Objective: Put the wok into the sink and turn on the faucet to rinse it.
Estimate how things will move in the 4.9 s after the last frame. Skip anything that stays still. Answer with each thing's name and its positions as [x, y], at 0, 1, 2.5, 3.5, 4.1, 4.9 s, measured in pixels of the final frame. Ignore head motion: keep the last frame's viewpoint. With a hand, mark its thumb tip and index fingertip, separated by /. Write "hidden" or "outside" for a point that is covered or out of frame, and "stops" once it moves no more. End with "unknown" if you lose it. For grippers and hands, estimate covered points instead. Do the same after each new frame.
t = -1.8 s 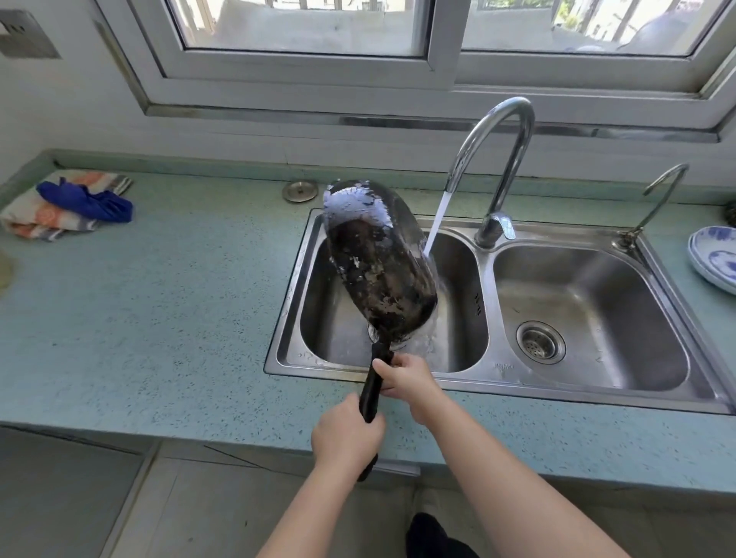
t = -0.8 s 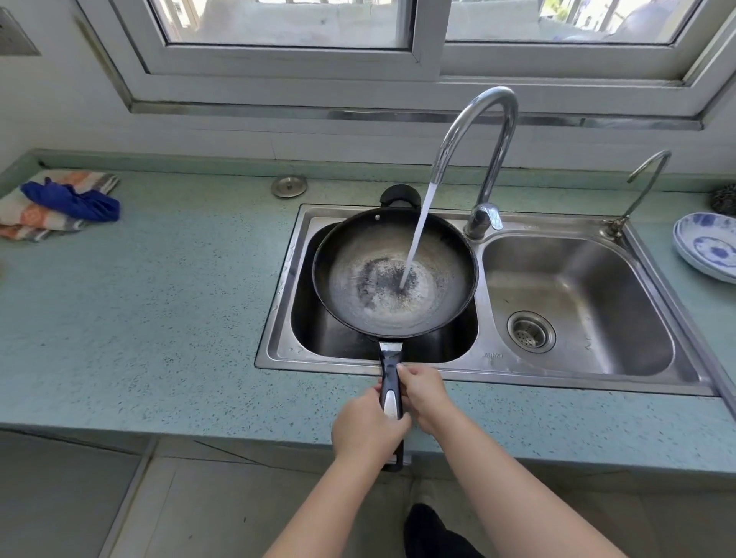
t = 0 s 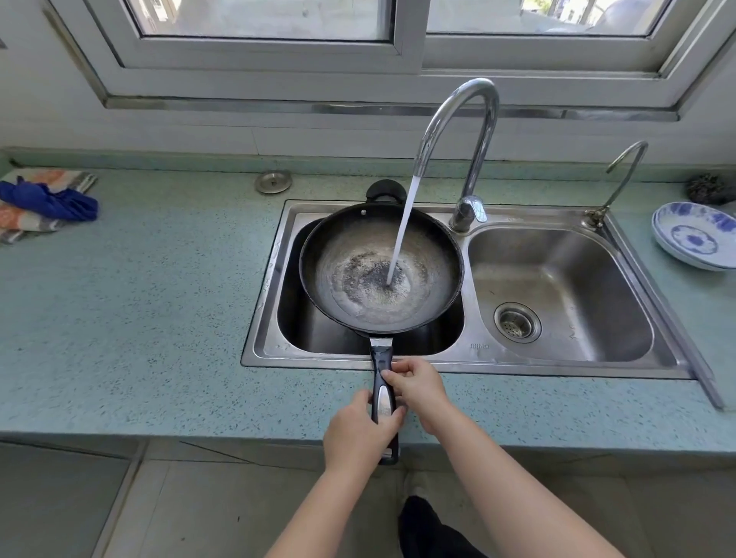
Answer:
left hand: [402, 400]/[377, 397] [463, 304]/[444, 294] [456, 309]/[446, 301] [400, 393]/[379, 363] [406, 401]/[383, 368] [383, 407]/[374, 366]
right hand: [381, 373]/[386, 367] [484, 262]/[488, 248] [468, 260]/[470, 250] [404, 363]/[408, 341] [378, 376]/[386, 360] [362, 373]/[369, 367]

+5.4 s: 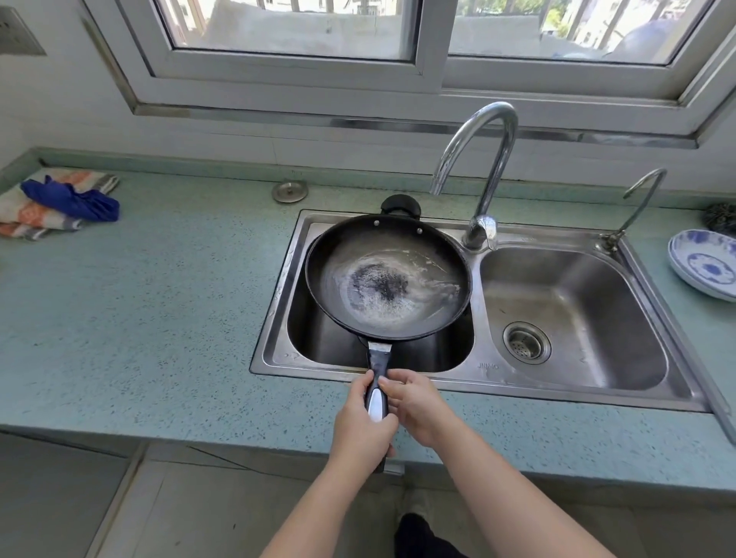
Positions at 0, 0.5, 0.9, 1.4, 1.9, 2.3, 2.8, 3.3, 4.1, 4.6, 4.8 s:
black wok with long handle: [388, 278] [385, 275] [389, 283] [393, 279] [399, 269] [401, 263] [398, 266] [386, 270] [384, 258] stops
left hand: [391, 413]/[376, 368] [393, 408]/[372, 364] [397, 415]/[380, 378] [393, 418]/[381, 378] [406, 408]/[380, 369] [403, 403]/[394, 372] [384, 427]/[375, 406] [366, 450]/[365, 421] [387, 435]/[393, 410] [384, 441]/[389, 417] [387, 444]/[389, 418]
right hand: [375, 382]/[367, 382] [375, 381]/[363, 378] [376, 398]/[368, 385] [375, 392]/[371, 379] [381, 382]/[368, 378] [381, 376]/[378, 375] [368, 389]/[369, 384] [353, 404]/[356, 393] [352, 386]/[368, 381] [347, 391]/[363, 386] [348, 394]/[365, 386]

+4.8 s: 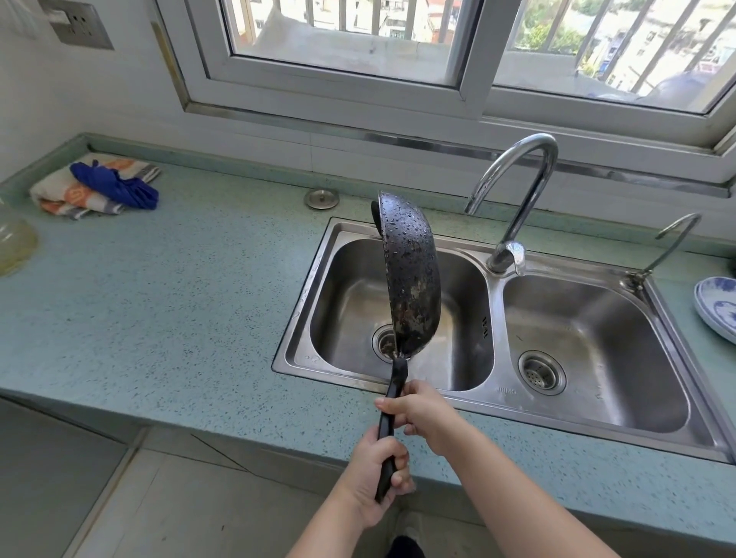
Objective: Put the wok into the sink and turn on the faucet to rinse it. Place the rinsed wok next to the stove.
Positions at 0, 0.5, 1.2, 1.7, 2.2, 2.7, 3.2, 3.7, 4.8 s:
black wok with long handle: [409, 276] [408, 276] [413, 278] [409, 293] [405, 297] [411, 290] [394, 280] [250, 287] hidden
left hand: [408, 457]/[410, 432] [411, 460]/[412, 434] [406, 455]/[401, 441] [412, 459]/[403, 438] [413, 453]/[399, 427] [420, 434]/[402, 378] [409, 432]/[388, 381] [310, 545]/[279, 518] unknown
right hand: [371, 403]/[387, 397] [372, 402]/[388, 396] [378, 405]/[385, 400] [388, 407]/[388, 406] [387, 411]/[388, 408] [375, 384]/[386, 392] [365, 378]/[379, 386] [241, 475]/[261, 474] unknown

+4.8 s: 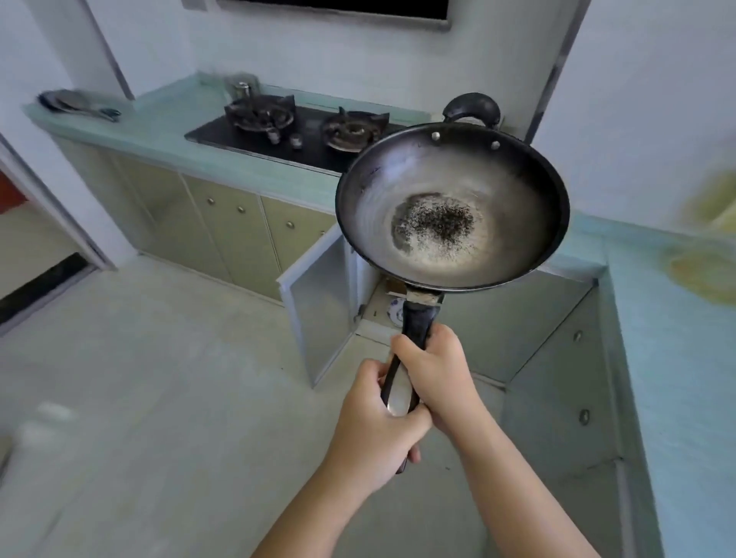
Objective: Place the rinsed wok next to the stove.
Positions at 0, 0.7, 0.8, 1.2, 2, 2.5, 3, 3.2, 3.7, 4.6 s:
black wok with long handle: [452, 209] [170, 142] [157, 137] [155, 98] [124, 69] [103, 62] [130, 62] [142, 66] [151, 70] [154, 71]
left hand: [421, 404]/[408, 385] [147, 282]/[139, 269] [138, 270]/[130, 255] [139, 196]/[133, 186] [110, 136]/[107, 129] [85, 118]/[84, 113] [126, 106]/[122, 104] [142, 107]/[137, 105] [159, 109]/[152, 105] [152, 105]/[153, 107]
right hand: [396, 342]/[422, 351] [148, 247]/[153, 249] [137, 239]/[142, 239] [140, 178]/[142, 173] [112, 129]/[114, 124] [93, 114]/[92, 110] [127, 106]/[127, 106] [140, 107]/[141, 105] [151, 108]/[155, 107] [154, 100]/[162, 106]

